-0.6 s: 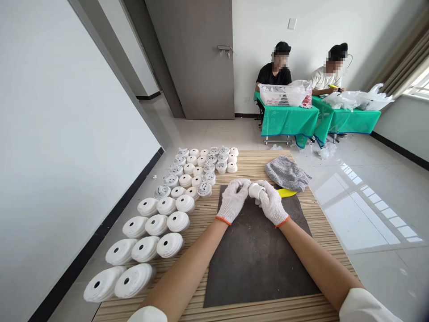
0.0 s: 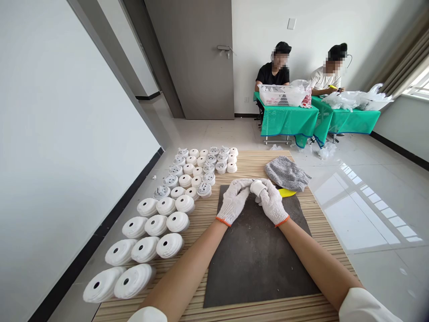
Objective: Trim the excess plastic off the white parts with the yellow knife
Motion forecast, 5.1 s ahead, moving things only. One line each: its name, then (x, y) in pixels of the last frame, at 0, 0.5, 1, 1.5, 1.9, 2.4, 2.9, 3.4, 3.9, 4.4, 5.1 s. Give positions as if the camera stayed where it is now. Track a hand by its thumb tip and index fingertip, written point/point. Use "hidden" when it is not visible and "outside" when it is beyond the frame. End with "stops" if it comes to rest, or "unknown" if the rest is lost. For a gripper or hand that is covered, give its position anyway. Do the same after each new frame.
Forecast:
left hand: (249, 187)/(253, 183) (248, 187)/(252, 181) (246, 188)/(245, 183) (245, 184)/(244, 180) unknown
right hand: (259, 188)/(255, 184) (260, 187)/(256, 181) (258, 191)/(254, 176) (261, 185)/(261, 186) (260, 183)/(259, 185) (260, 182)/(258, 181) (260, 182)/(258, 179) (259, 184)/(260, 182) (258, 184)/(259, 182) (258, 183)/(259, 180) (259, 182)/(254, 190)

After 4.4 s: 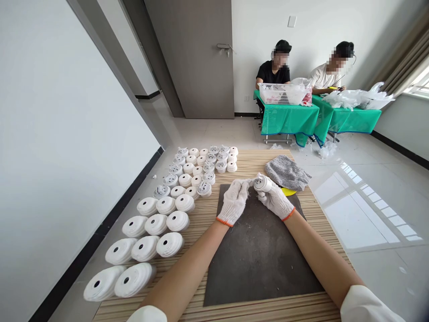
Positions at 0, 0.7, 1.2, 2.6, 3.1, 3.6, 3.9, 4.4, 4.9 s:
small round white plastic part with grey ribbed end: (261, 183) (262, 185) (254, 186) (246, 185) (247, 184) (248, 185) (245, 184) (245, 185) (249, 182)
left hand: (246, 183)/(249, 189) (246, 183)/(248, 184) (256, 190)/(252, 178) (247, 183)/(245, 177) (249, 183)/(248, 181) (250, 185)/(250, 188) (244, 183)/(247, 187) (242, 185)/(244, 184) (250, 184)/(252, 183)
right hand: (258, 183)/(259, 179) (259, 181)/(254, 189) (256, 183)/(251, 181) (252, 185)/(249, 183) unknown

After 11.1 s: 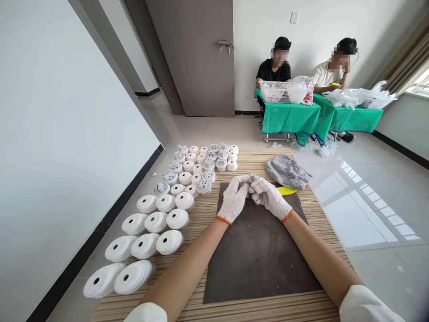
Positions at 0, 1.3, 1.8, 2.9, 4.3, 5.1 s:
left hand: (246, 184)/(248, 180) (247, 186)/(249, 184) (254, 187)/(252, 175) (248, 182)/(248, 190) (254, 186)/(249, 183) (243, 179)/(245, 186)
right hand: (257, 178)/(250, 185) (250, 183)/(247, 181) (266, 175)/(253, 193) (251, 188)/(248, 185) unknown

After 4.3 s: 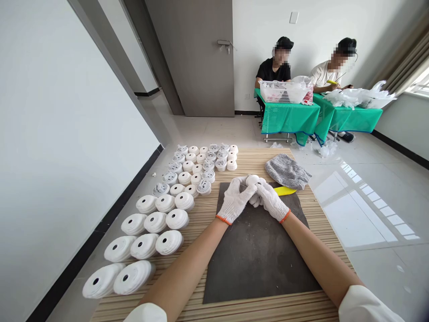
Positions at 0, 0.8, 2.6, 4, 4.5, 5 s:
left hand: (253, 186)/(248, 183) (243, 180)/(245, 186) unknown

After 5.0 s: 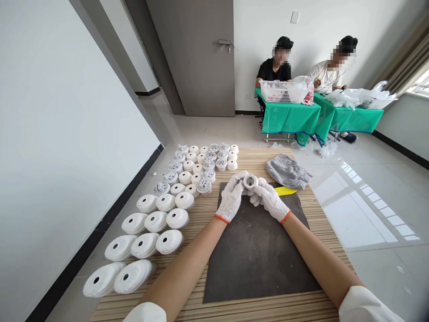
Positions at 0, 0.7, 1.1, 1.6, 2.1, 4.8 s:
small round white plastic part with grey ribbed end: (250, 182) (253, 183) (249, 185) (241, 178) hidden (228, 188)
left hand: (244, 180)/(247, 176) (245, 180)/(245, 180) (251, 185)/(246, 177) (249, 180)/(245, 168) (238, 185)/(233, 181) (256, 181)/(255, 172)

